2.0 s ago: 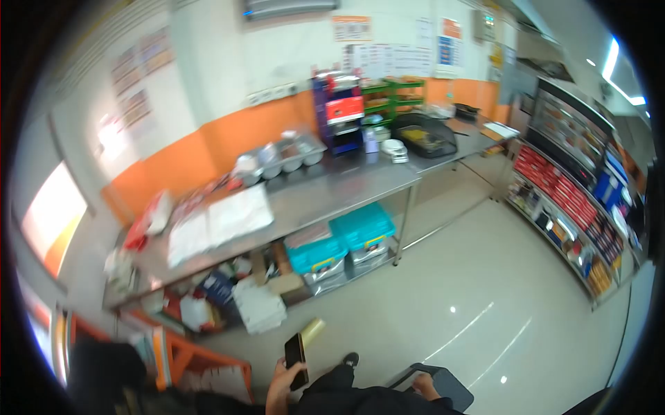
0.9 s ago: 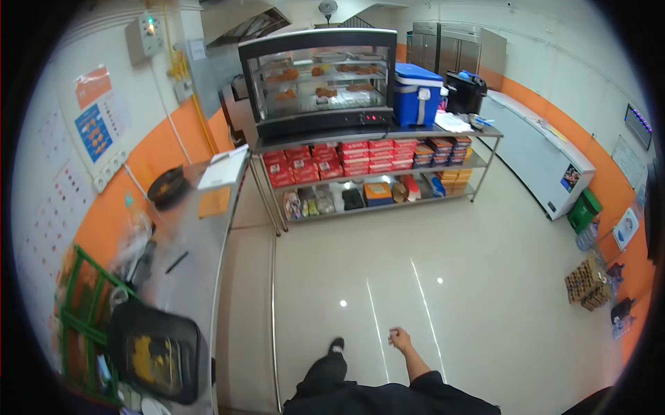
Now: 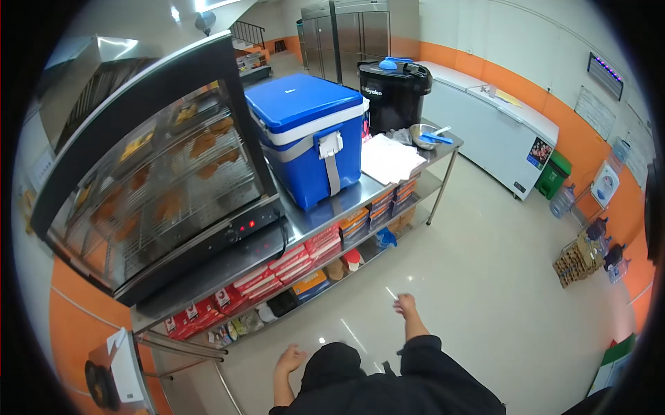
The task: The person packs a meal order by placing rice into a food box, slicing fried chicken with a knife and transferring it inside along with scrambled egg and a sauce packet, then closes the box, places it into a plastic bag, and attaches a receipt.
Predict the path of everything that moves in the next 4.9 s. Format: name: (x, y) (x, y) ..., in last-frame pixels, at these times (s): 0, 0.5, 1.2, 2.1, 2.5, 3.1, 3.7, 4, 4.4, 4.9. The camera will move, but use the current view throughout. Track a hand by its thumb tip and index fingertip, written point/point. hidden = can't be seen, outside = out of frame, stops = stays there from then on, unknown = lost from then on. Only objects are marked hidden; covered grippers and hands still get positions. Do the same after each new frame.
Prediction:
blue and white cardboard food box: hidden hidden hidden (321, 353) (244, 406) outside hidden hidden hidden hidden
left hand: (308, 353)/(297, 347) (340, 275)/(332, 272) (386, 245)/(360, 246) (352, 350)/(295, 372) outside outside unknown
right hand: (397, 295)/(395, 296) (381, 203)/(381, 204) (379, 207)/(376, 209) (342, 337)/(322, 334) (247, 372)/(230, 366) outside outside outside unknown

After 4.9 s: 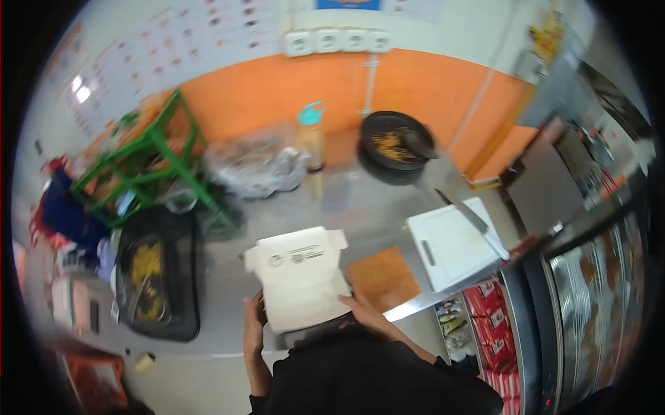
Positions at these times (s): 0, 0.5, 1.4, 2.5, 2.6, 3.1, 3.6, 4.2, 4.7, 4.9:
left hand: (246, 297)/(265, 288) (268, 310)/(266, 301) (346, 323)/(342, 309) outside unknown
right hand: (338, 294)/(341, 282) (339, 305)/(342, 284) (412, 376)/(412, 378) unknown

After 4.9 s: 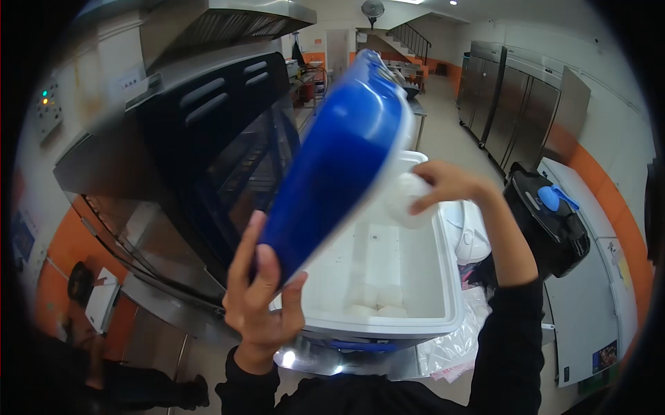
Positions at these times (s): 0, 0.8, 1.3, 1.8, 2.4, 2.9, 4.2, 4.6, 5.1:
blue cooler lid: (330, 171) (334, 289) stops
rice ball wrapped in white paper: (406, 199) (445, 376) (138, 394) (101, 381) (68, 362) (82, 373) stops
left hand: (296, 266)/(269, 241) (314, 400)/(320, 357) outside (127, 414)/(130, 413) (80, 382)/(83, 383) (79, 382)/(83, 380) unknown
right hand: (414, 215)/(409, 193) (472, 373)/(470, 301) (140, 388)/(139, 378) (97, 374)/(102, 377) (67, 362)/(67, 358) (83, 374)/(83, 371) unknown

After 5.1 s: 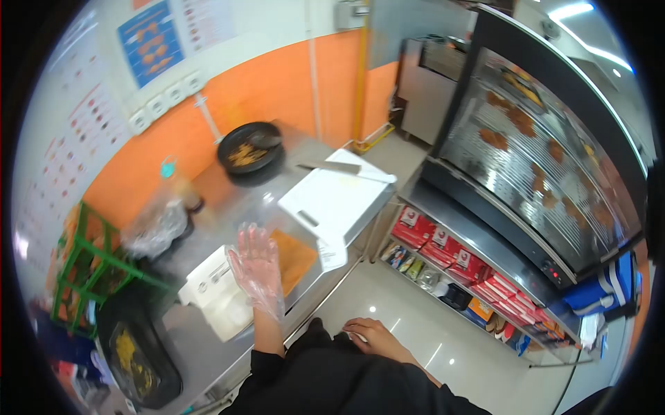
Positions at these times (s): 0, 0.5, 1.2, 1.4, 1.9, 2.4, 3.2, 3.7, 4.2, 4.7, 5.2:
sliding glass door of food warmer: (499, 130) (499, 130) (499, 130) (499, 130) (499, 130) (499, 130) (499, 130) (499, 130) (499, 130) (499, 130) (576, 197)
metal chicken tray: (522, 85) (522, 85) (522, 85) (522, 85) (514, 98) (517, 102) (513, 104) (530, 108) (539, 122) (528, 99) (522, 93)
breaded fried chicken fillet: hidden (519, 79) hidden hidden hidden hidden hidden (514, 94) (540, 93) (519, 74) (449, 108)
left hand: (228, 251)/(242, 230) (441, 120)/(445, 126) (513, 121)/(516, 119) (531, 86)/(529, 84) (516, 75)/(516, 69) (510, 71)/(513, 63) (510, 73)/(512, 70) (511, 90)/(513, 88) (533, 95)/(545, 83) (526, 79)/(516, 60) (444, 119)/(438, 115)
right hand: (350, 337)/(344, 329) (470, 267)/(472, 259) (519, 187)/(519, 179) (525, 179)/(523, 172) (526, 204)/(524, 199) (519, 204)/(517, 197) (520, 192)/(518, 184) (543, 118)/(547, 110) (554, 139)/(560, 130) (543, 116)/(550, 110) (531, 177)/(551, 176)

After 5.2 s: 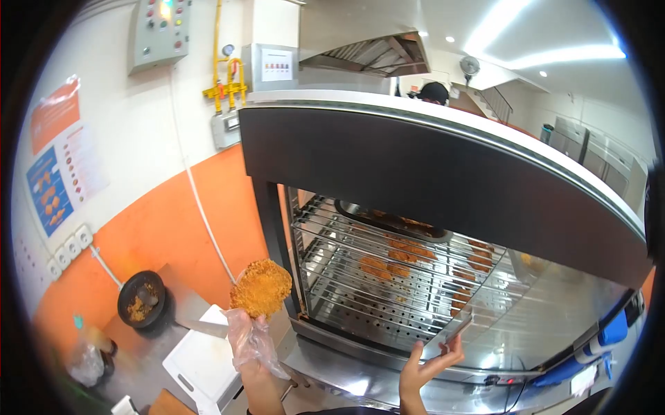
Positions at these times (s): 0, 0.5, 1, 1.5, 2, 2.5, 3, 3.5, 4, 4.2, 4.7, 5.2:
sliding glass door of food warmer: (519, 316) (424, 314) (344, 281) (318, 305) stops
breaded fried chicken fillet: (261, 288) (203, 351) (154, 367) (161, 362) (204, 359) (203, 355) (206, 358) stops
large knife with white handle: (208, 328) (208, 328) (208, 328) (208, 328) (210, 324) (206, 348) (200, 351) (200, 353) (200, 351) (198, 350) (204, 356) (210, 360)
left hand: (246, 314)/(238, 308) (191, 370)/(189, 363) (152, 382)/(149, 377) (149, 375)/(150, 373) (188, 366)/(191, 362) (192, 358)/(195, 359) (183, 360)/(194, 373) (175, 362)/(189, 371) (167, 364)/(180, 366) (153, 362)/(162, 356) (187, 322)/(185, 309) (192, 321)/(190, 310)
right hand: (419, 346)/(457, 334) (320, 340)/(351, 311) (270, 313)/(296, 293) (223, 318)/(227, 302) (232, 343)/(237, 334) (224, 367)/(231, 363) (220, 373)/(228, 369) (219, 374)/(228, 371) (223, 372)/(230, 370) (221, 373)/(229, 369) (219, 376)/(227, 371) (224, 379)/(232, 375)

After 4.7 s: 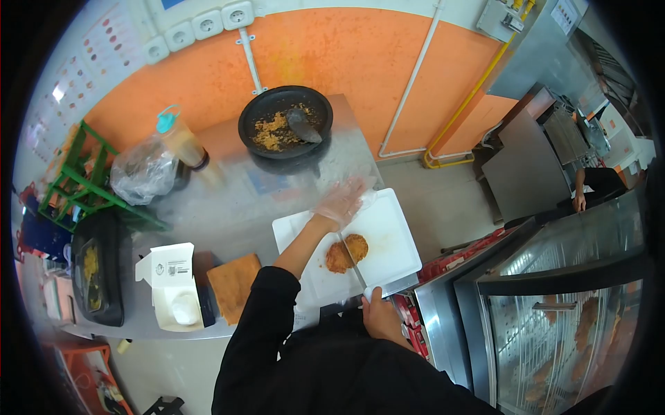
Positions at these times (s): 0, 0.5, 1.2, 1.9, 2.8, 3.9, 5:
large knife with white handle: (350, 255) (349, 258) (354, 253) (351, 249) (362, 243) (341, 255) (326, 255)
left hand: (359, 202)/(362, 181) (362, 201)/(366, 183) (364, 189)/(368, 166) (363, 181)/(368, 158) (369, 184)/(373, 165) (344, 192)/(347, 171) (321, 191)/(320, 168)
right hand: (362, 298)/(373, 296) (356, 296)/(368, 295) (362, 292)/(374, 289) (359, 287)/(371, 285) (366, 279)/(377, 278) (348, 291)/(361, 286) (339, 293)/(351, 290)

